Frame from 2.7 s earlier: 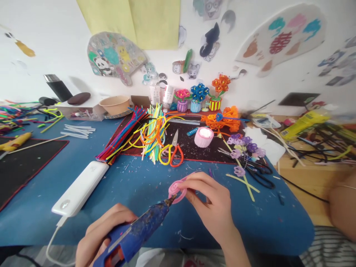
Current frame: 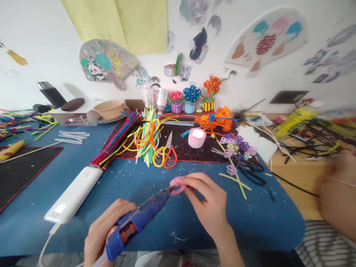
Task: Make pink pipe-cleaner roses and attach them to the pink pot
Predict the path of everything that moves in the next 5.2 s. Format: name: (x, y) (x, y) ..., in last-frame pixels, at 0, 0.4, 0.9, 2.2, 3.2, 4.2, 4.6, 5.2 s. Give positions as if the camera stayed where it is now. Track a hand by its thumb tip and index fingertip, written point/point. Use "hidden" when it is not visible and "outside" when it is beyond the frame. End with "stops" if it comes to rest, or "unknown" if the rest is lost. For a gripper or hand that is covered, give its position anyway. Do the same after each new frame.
blue hot glue gun: (135, 220) (136, 220) (134, 221) (136, 215) (137, 189) stops
pink pipe-cleaner coil (rose): (177, 185) (180, 184) (182, 184) (180, 184) (198, 130) (201, 132) stops
left hand: (118, 226)/(137, 215) (120, 225)/(135, 214) (121, 228)/(138, 216) (119, 222)/(137, 211) (190, 136)/(189, 132) (196, 132)/(195, 134) (193, 133)/(192, 136) (196, 134)/(195, 133)
right hand: (187, 184)/(177, 185) (191, 183)/(181, 185) (191, 183)/(183, 184) (189, 183)/(183, 184) (199, 130)/(199, 128) (200, 132)/(200, 134) (201, 131)/(201, 134) (202, 134)/(202, 138)

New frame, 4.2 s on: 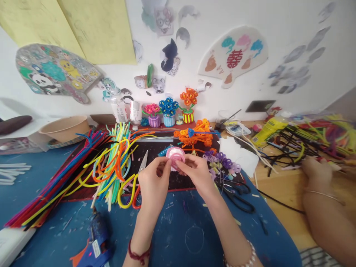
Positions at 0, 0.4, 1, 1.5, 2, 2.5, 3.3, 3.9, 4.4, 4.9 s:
left hand: (170, 161)/(171, 163) (166, 163)/(166, 165) (170, 165)/(170, 161) (171, 166)/(171, 162) (172, 165)/(171, 164) (174, 165)/(172, 163) (176, 169)/(175, 170) (174, 168)/(173, 168) (171, 164)/(170, 163) (172, 166)/(171, 166)

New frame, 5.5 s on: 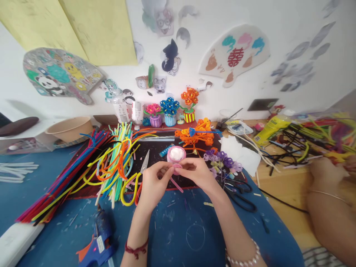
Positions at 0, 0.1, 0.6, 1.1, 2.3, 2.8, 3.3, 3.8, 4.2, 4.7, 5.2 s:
left hand: (176, 168)/(176, 169) (175, 167)/(175, 168) (174, 167)/(173, 167) (171, 168)/(170, 170) (172, 171)/(171, 174) (171, 169)/(170, 172) (175, 171)/(172, 172) (172, 168)/(171, 170) (174, 167)/(172, 171) (177, 170)/(176, 170) (178, 170)/(177, 170)
right hand: (174, 170)/(175, 170) (174, 170)/(174, 169) (172, 168)/(173, 167) (171, 177)/(170, 164) (171, 178)/(171, 171) (176, 169)/(175, 165) (174, 170)/(176, 170) (176, 173)/(175, 170) (177, 169)/(176, 171) (177, 176)/(175, 171) (176, 173)/(178, 171)

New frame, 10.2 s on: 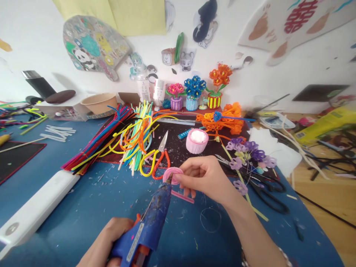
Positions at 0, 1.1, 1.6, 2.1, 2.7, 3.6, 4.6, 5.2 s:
blue hot glue gun: (146, 231) hidden hidden hidden (136, 193) stops
pink pipe-cleaner coil (rose): (174, 177) (176, 177) (178, 174) (183, 172) (181, 177) (181, 173) (180, 170) (186, 162)
right hand: (171, 185)/(175, 181) (173, 177)/(178, 181) (177, 171)/(180, 175) (181, 173)/(186, 174) (177, 182)/(180, 179) (176, 174)/(179, 172) (177, 170)/(180, 170) (191, 156)/(189, 159)

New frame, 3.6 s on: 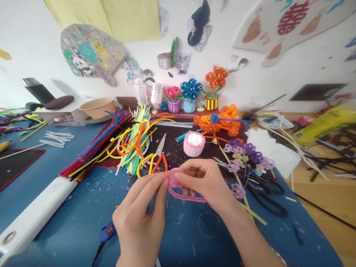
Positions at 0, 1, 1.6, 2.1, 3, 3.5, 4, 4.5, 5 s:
pink pipe-cleaner coil (rose): (176, 179) (174, 176) (181, 167) (185, 160) (186, 161) stops
left hand: (166, 182)/(172, 178) (173, 178)/(173, 170) (178, 172)/(179, 164) (182, 162)/(184, 157) (183, 164)/(185, 157) (186, 166)/(186, 156) (186, 166)/(187, 159) stops
right hand: (170, 181)/(174, 178) (171, 176)/(176, 176) (186, 162)/(184, 164) (191, 151)/(186, 156) (187, 158)/(189, 163) (188, 159)/(189, 164) stops

